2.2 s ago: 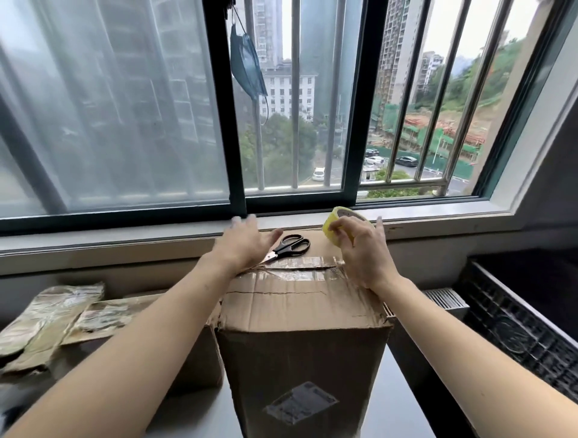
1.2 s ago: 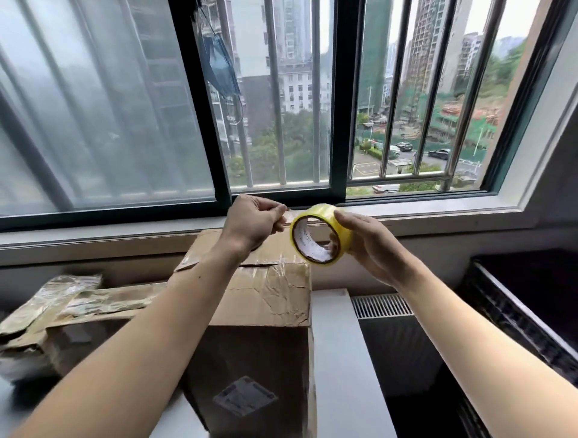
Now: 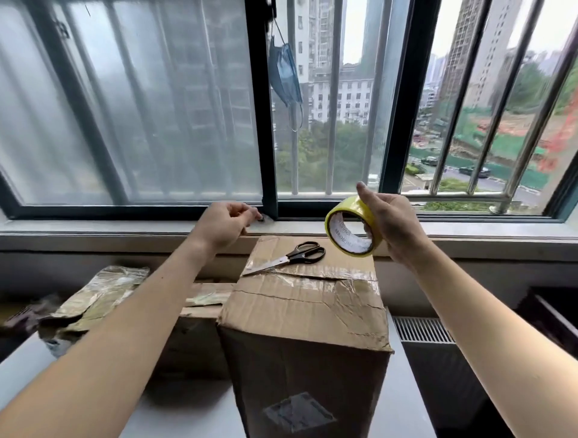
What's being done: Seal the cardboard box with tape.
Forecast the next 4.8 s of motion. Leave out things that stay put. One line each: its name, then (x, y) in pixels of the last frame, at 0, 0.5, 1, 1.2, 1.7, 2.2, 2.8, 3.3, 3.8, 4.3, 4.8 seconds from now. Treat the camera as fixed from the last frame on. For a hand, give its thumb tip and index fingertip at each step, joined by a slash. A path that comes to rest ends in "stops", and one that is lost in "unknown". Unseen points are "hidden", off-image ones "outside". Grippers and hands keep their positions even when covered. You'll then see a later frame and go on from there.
yellow tape roll: (353, 227) (374, 230) (363, 237) (360, 241) (363, 245) (347, 239) (223, 232) (228, 227) (262, 223) (316, 218) (313, 222)
black-handled scissors: (291, 257) (291, 257) (291, 257) (291, 257) (299, 254) (279, 231) (202, 272) (200, 290) stops
left hand: (256, 210)/(261, 219) (340, 252)/(340, 263) (342, 302)/(327, 286) (341, 310)/(322, 262) (313, 269)/(295, 246) (274, 239)/(267, 237) (192, 278)/(193, 275) (201, 265)/(201, 264) (267, 223)/(264, 194) (319, 217)/(317, 192) (313, 195)/(318, 214)
right hand: (355, 184)/(354, 211) (384, 186)/(390, 216) (370, 194)/(371, 220) (367, 199)/(375, 227) (371, 201)/(375, 229) (355, 196)/(349, 223) (225, 199)/(230, 219) (227, 196)/(241, 222) (271, 203)/(264, 216) (320, 205)/(317, 208) (326, 230)/(323, 225)

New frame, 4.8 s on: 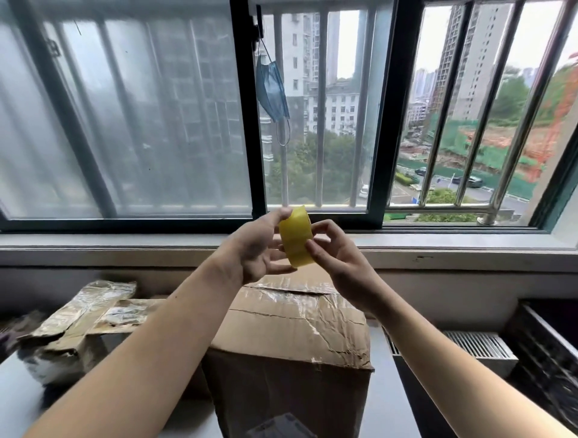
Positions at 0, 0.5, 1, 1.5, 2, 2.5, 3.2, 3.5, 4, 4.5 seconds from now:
yellow tape roll: (295, 237) (308, 232) (286, 232) (286, 222) (295, 218) (288, 225) (282, 219) (284, 225) (282, 229) (282, 238)
left hand: (294, 209)/(301, 229) (305, 233)/(307, 221) (287, 221)/(296, 219) (289, 226)/(296, 211) (298, 236)/(305, 208) (280, 205)/(293, 210) (278, 199)/(293, 204) (279, 198)/(289, 209) (281, 200)/(289, 213) (282, 203)/(285, 220)
right hand: (307, 245)/(305, 239) (312, 221)/(296, 222) (297, 221)/(275, 222) (299, 210)/(278, 213) (308, 201)/(287, 214) (288, 238)/(280, 222) (289, 226)/(284, 223) (288, 232)/(281, 226) (289, 236)/(278, 228) (288, 239)/(278, 231)

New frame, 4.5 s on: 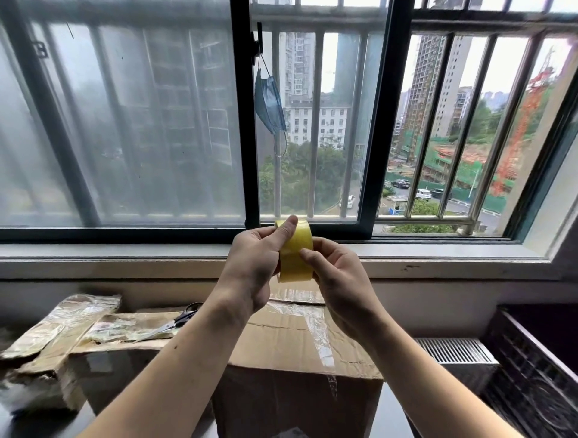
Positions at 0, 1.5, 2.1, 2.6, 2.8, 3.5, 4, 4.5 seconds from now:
yellow tape roll: (294, 249) (302, 254) (293, 260) (296, 276) (290, 275) (264, 284) stops
left hand: (296, 215)/(295, 232) (281, 242)/(282, 233) (266, 231)/(272, 232) (230, 200)/(241, 207) (194, 217)/(204, 221) (212, 306)/(218, 314) (231, 332)/(231, 325) (257, 273)/(263, 277)
right hand: (301, 250)/(290, 243) (278, 273)/(277, 263) (274, 281)/(282, 280) (273, 253)/(306, 280) (274, 246)/(308, 270) (245, 255)/(261, 272) (252, 253)/(268, 279) (258, 250)/(274, 278)

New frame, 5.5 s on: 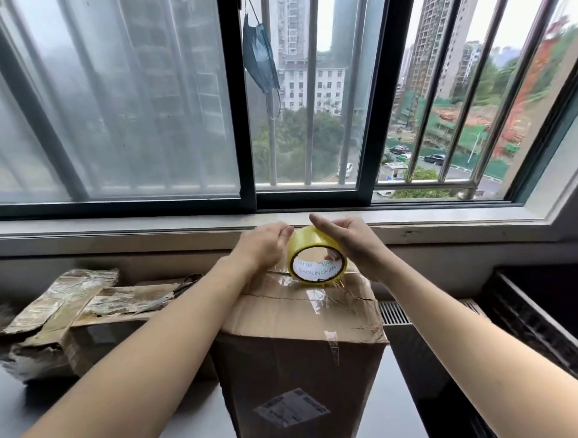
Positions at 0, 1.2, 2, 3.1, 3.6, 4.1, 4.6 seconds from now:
yellow tape roll: (317, 256) (346, 254) (387, 285) (375, 317) (376, 319) (385, 250) (316, 311)
large cardboard box: (298, 336) (298, 336) (298, 336) (304, 332) (311, 330) (371, 314) (338, 363)
left hand: (289, 228)/(288, 234) (331, 260)/(325, 235) (336, 240)/(321, 234) (370, 274)/(338, 253) (349, 271)/(343, 265) (306, 237)/(296, 246) (256, 307)/(249, 319)
right hand: (307, 217)/(321, 241) (352, 214)/(364, 241) (383, 252)/(399, 279) (371, 278)/(390, 309) (372, 286)/(396, 311) (381, 207)/(393, 232) (299, 275)/(328, 289)

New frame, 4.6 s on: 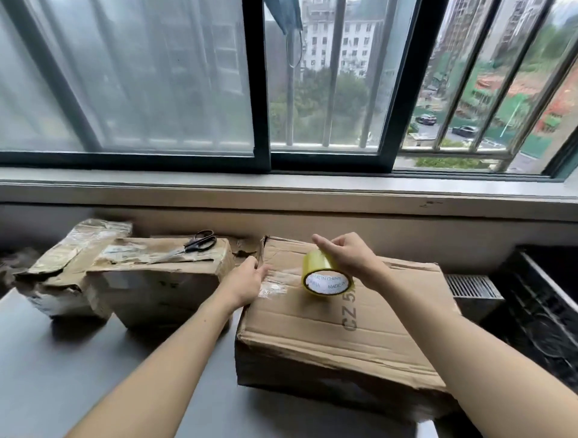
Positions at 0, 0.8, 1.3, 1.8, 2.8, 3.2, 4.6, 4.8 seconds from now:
yellow tape roll: (326, 274) (335, 283) (375, 291) (409, 296) (365, 305) (409, 303) (457, 324) (444, 329)
large cardboard box: (343, 325) (315, 335) stops
left hand: (265, 265)/(257, 276) (284, 276)/(279, 254) (335, 256)/(327, 242) (339, 267)/(331, 251) (340, 270)/(332, 260) (342, 274)/(332, 264) (379, 282)/(363, 265) (386, 283)/(363, 266)
right hand: (311, 237)/(340, 253) (320, 249)/(353, 264) (354, 259)/(381, 276) (390, 258)/(419, 281) (363, 263)/(367, 298) (380, 261)/(418, 275) (428, 291)/(468, 304) (422, 297)/(454, 315)

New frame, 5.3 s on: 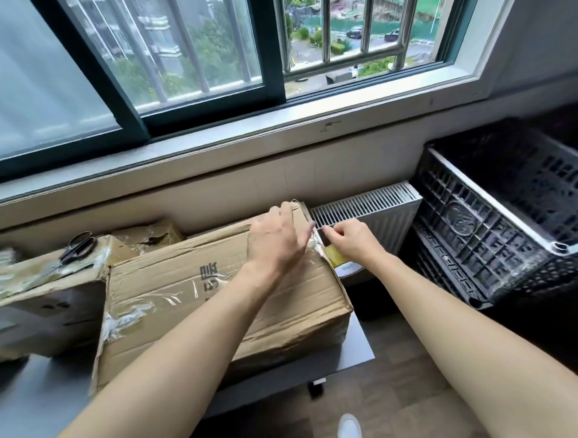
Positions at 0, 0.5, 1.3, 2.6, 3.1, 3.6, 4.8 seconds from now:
yellow tape roll: (343, 260) (345, 264) (239, 133) (86, 195) (131, 183) (174, 164) (216, 150)
large cardboard box: (224, 301) (223, 302) (268, 243) (175, 271) stops
left hand: (311, 222)/(285, 218) (311, 236)/(308, 234) (183, 146)/(178, 159) (84, 185)/(97, 187) (107, 149)/(123, 168) (108, 160)/(118, 180) (160, 143)/(157, 142)
right hand: (326, 228)/(345, 243) (335, 232)/(358, 249) (235, 68)/(246, 105) (28, 145)/(89, 165) (86, 131)/(128, 147) (122, 109)/(163, 117) (202, 96)/(223, 126)

